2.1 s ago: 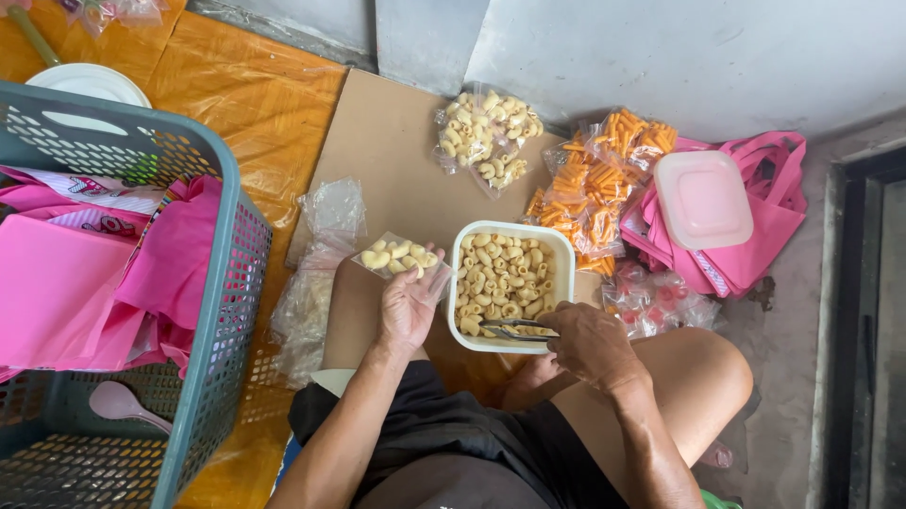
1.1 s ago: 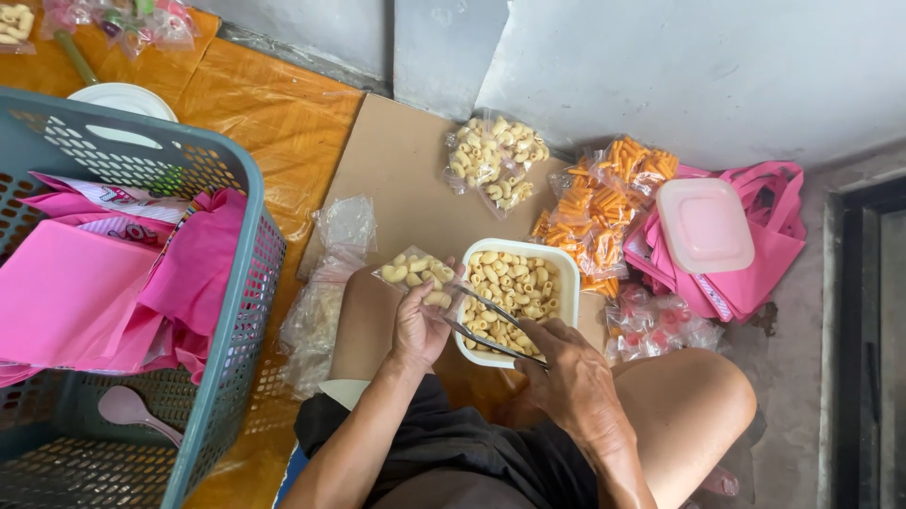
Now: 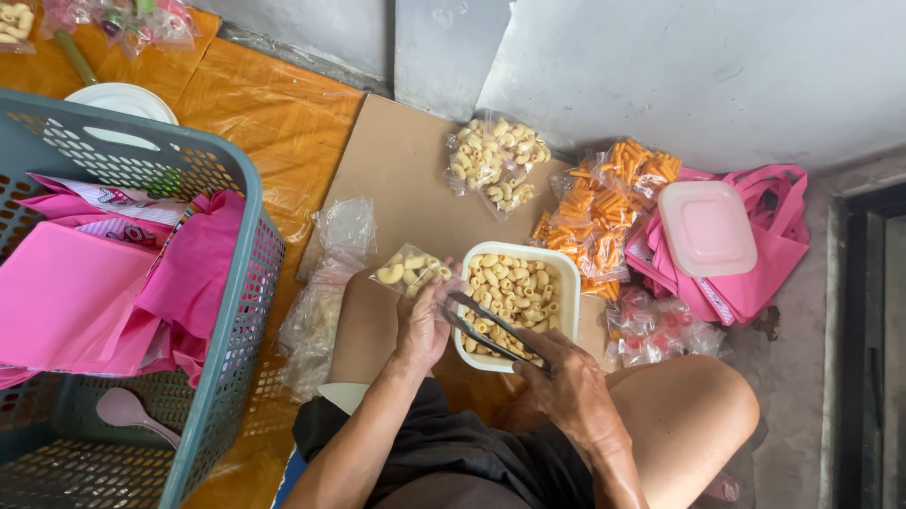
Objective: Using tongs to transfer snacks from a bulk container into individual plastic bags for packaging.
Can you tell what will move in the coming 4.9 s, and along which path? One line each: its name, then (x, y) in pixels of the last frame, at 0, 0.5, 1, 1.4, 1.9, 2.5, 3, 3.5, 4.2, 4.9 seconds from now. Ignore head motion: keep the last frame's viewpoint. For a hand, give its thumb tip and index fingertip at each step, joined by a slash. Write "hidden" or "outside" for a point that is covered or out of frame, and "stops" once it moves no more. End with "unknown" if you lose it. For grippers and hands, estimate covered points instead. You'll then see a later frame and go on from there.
metal tongs: (495, 332) (511, 349) (528, 348) (508, 330) (503, 337) (515, 348) (502, 344) (514, 352) (513, 339) (510, 335)
left hand: (441, 278)/(442, 268) (435, 280)/(428, 266) (427, 278)/(426, 277) (446, 282)/(439, 265) (451, 285)/(442, 271) (453, 285)/(448, 260) (451, 285)/(448, 265) (443, 280)/(440, 265) (457, 287)/(458, 272) (452, 280)/(445, 271)
right hand: (517, 364)/(515, 330) (546, 365)/(537, 358) (547, 370)/(543, 341) (538, 365)/(535, 330) (533, 375)/(530, 339) (539, 385)/(541, 352) (533, 385)/(525, 364) (535, 392)/(532, 370) (529, 373)/(535, 349) (524, 375)/(531, 343)

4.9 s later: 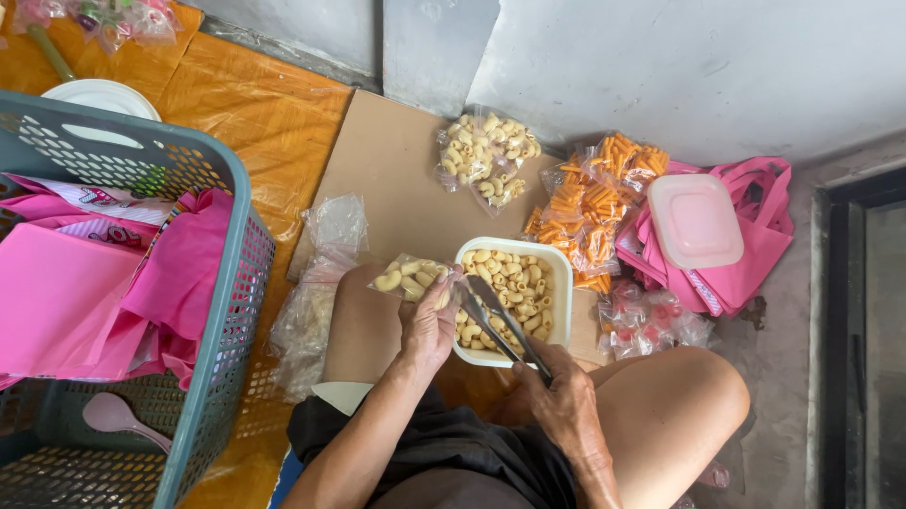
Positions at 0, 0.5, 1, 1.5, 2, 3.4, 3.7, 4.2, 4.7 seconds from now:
metal tongs: (504, 329) (504, 326) (533, 351) stops
small clear snack bag: (416, 280) (422, 278) (467, 275) (505, 349) (516, 322) (532, 325) (533, 330) (529, 328) (540, 325)
left hand: (446, 275)/(440, 266) (466, 287)/(442, 264) (524, 295)/(472, 243) (518, 308)/(510, 304) (505, 288)/(471, 278) (519, 297)/(495, 262) (522, 301)/(497, 265) (517, 298)/(492, 265) (527, 300)/(502, 255)
right hand: (520, 368)/(526, 336) (497, 360)/(536, 314) (524, 279)/(518, 290) (522, 296)/(511, 297) (544, 284)/(537, 290) (542, 287)/(536, 289) (540, 291)/(532, 292) (530, 293)/(524, 289) (543, 291)/(534, 294)

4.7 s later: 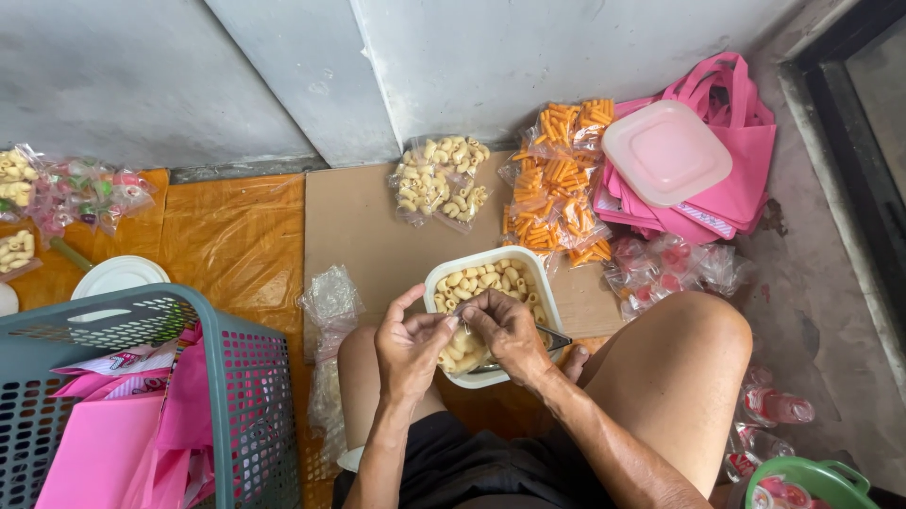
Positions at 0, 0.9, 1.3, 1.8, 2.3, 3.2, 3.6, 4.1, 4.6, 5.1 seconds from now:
metal tongs: (552, 338) (552, 338) (552, 338) (552, 338) (552, 338) (552, 338) (552, 338) (552, 338) (552, 338) (501, 342)
small clear snack bag: (462, 346) (476, 327) (457, 354) (449, 352) (467, 355) (464, 212) stops
small clear snack bag: hidden hidden hidden hidden hidden hidden (306, 379) (381, 361) (390, 334) (376, 312)
left hand: (458, 322)/(426, 287) (435, 331)/(409, 297) (445, 336)/(421, 301) (423, 323)/(408, 305) (421, 326)/(415, 320) (341, 387)/(312, 386) (298, 395)/(298, 388) (360, 361)/(352, 349) (420, 330)/(417, 331) (383, 302)/(392, 309)
right hand: (453, 313)/(449, 318) (492, 290)/(486, 298) (450, 335)/(451, 334) (460, 317)/(460, 319) (449, 328)/(443, 319) (436, 316)/(433, 317) (421, 325)/(423, 318) (389, 353)/(384, 337) (446, 331)/(467, 306) (530, 344)/(520, 316)

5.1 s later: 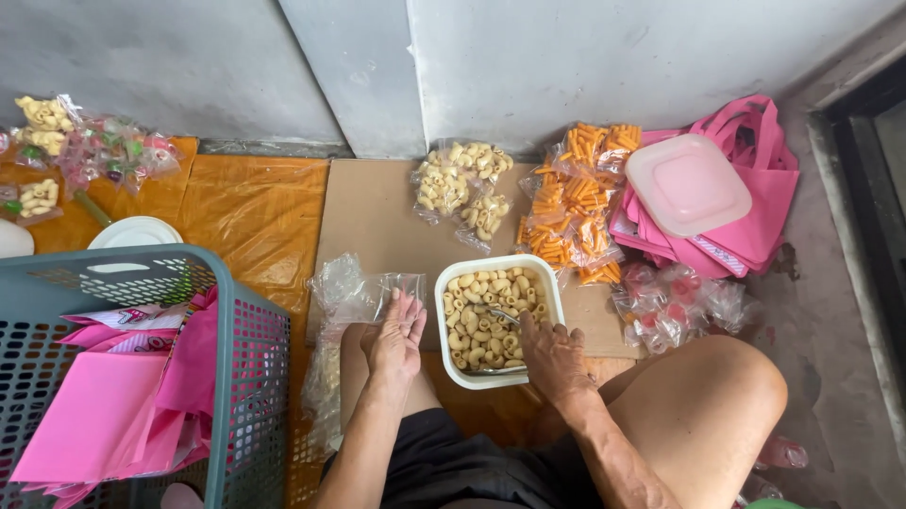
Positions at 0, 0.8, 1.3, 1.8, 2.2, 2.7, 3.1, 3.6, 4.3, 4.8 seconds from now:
metal tongs: (507, 344) (528, 337) (480, 329) (433, 338) (428, 340) (520, 335) (503, 337) (508, 330) (478, 331) (486, 333)
small clear snack bag: (389, 297) (375, 302) (393, 302) (385, 321) (383, 324) (377, 325) (378, 323) (372, 323) (395, 316) (386, 317)
left hand: (398, 288)/(405, 296) (388, 299)/(390, 300) (424, 306)/(421, 304) (418, 321)/(431, 316) (359, 322)/(386, 299) (364, 301)/(379, 303) (368, 298)/(382, 304) (357, 298)/(375, 305) (369, 297)/(385, 301) (383, 296)/(378, 297)
right hand: (534, 350)/(528, 321) (557, 355)/(556, 343) (506, 354)/(501, 334) (469, 375)/(456, 359) (428, 380)/(438, 345) (524, 362)/(528, 344) (506, 363)/(510, 343) (503, 363)/(511, 341) (473, 364)/(476, 331) (476, 370)/(478, 338)

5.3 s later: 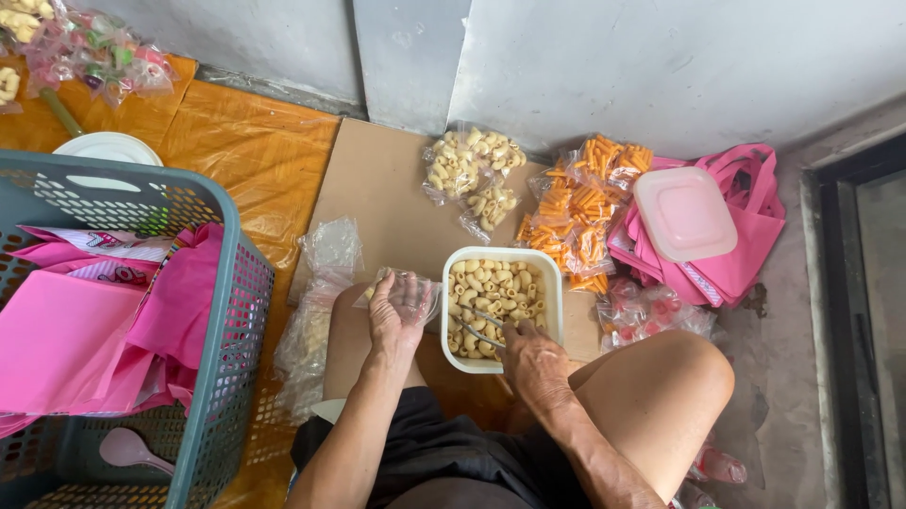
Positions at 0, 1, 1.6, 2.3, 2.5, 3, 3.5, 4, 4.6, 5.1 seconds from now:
metal tongs: (486, 328) (466, 326) (513, 309) (515, 320) (498, 312) (523, 307) (513, 311) (493, 309) (520, 302) (497, 312)
small clear snack bag: (398, 294) (429, 298) (381, 293) (409, 276) (421, 277) (408, 276) (404, 275) (412, 278) (405, 274) (406, 282)
left hand: (393, 268)/(392, 274) (408, 287)/(438, 275) (387, 270)/(390, 270) (411, 252)/(417, 258) (433, 255)/(435, 257) (414, 262)/(418, 257) (408, 262)/(413, 257) (422, 265)/(426, 260) (407, 264)/(413, 258) (410, 270)/(421, 264)
right hand: (496, 353)/(506, 338) (481, 354)/(485, 322) (522, 337)/(537, 314) (532, 343)/(536, 326) (511, 337)/(518, 321) (527, 339)/(542, 313) (524, 340)/(532, 322) (508, 338)/(516, 308) (529, 330)/(539, 307) (514, 344)/(519, 316)

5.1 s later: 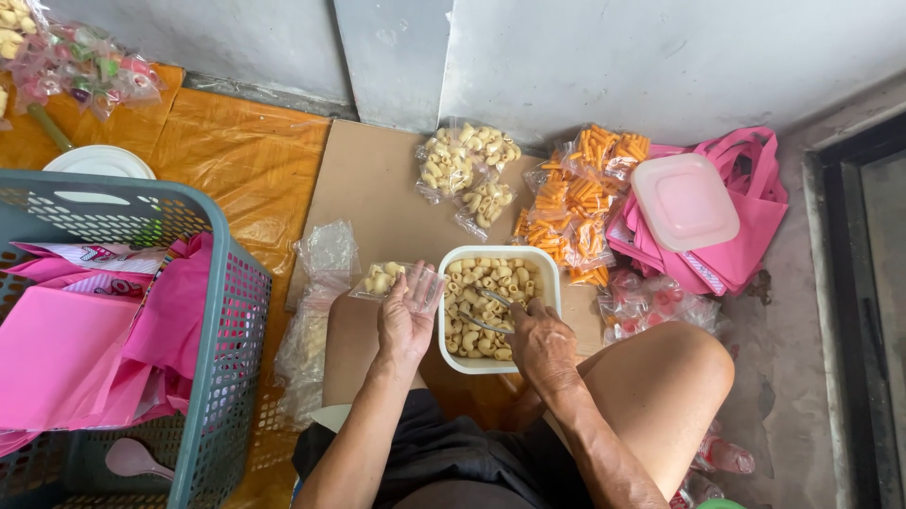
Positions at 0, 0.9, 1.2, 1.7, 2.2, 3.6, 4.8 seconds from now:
metal tongs: (491, 311) (481, 318) (480, 321) (475, 320) (483, 315) (483, 321) (505, 335)
small clear snack bag: (398, 284) (409, 286) (408, 284) (417, 282) (407, 283) (399, 286) (393, 287)
left hand: (401, 273)/(413, 265) (414, 274)/(433, 264) (410, 271)/(417, 266) (432, 276)/(431, 278) (407, 268)/(414, 269) (407, 273)/(419, 267) (410, 278)/(419, 269)
right hand: (510, 343)/(514, 315) (493, 349)/(500, 316) (495, 349)/(498, 320) (487, 342)/(488, 318) (496, 339)/(500, 312) (501, 349)/(503, 316) (522, 358)/(525, 341)

